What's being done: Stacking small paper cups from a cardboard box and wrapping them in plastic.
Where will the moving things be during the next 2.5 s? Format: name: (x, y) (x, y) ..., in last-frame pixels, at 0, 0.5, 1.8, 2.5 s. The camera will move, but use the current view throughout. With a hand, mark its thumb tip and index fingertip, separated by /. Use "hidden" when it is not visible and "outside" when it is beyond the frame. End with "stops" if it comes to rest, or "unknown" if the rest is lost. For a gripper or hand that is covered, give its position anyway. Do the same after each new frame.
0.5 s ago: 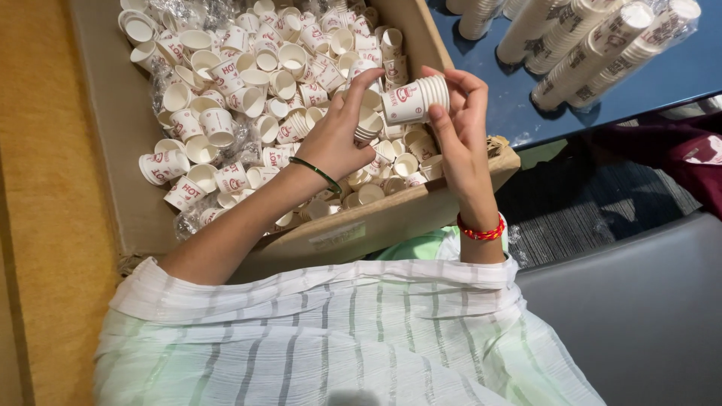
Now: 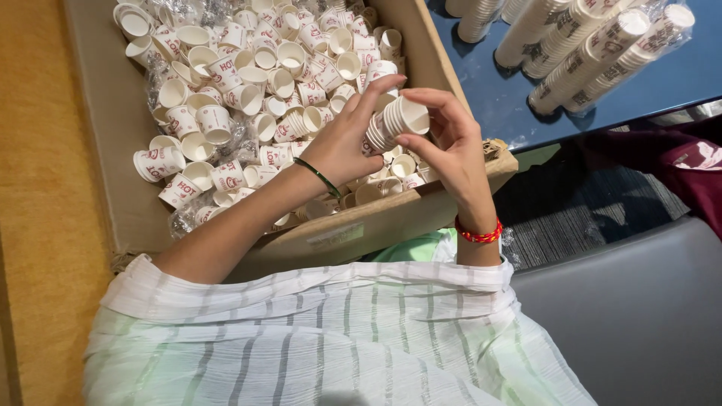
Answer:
short stack of white paper cups: (378, 133) (390, 136) (383, 129) (366, 121)
stack of red-printed paper cups: (404, 118) (412, 123) (405, 119) (385, 121)
single red-printed paper cup: (381, 74) (394, 77) (430, 105) (413, 121)
left hand: (380, 162)/(398, 78) (389, 167)/(419, 95) (371, 149)/(400, 97) (355, 133)/(389, 96)
right hand: (399, 138)/(409, 95) (452, 112)/(424, 96) (422, 111)/(419, 82) (429, 111)/(410, 88)

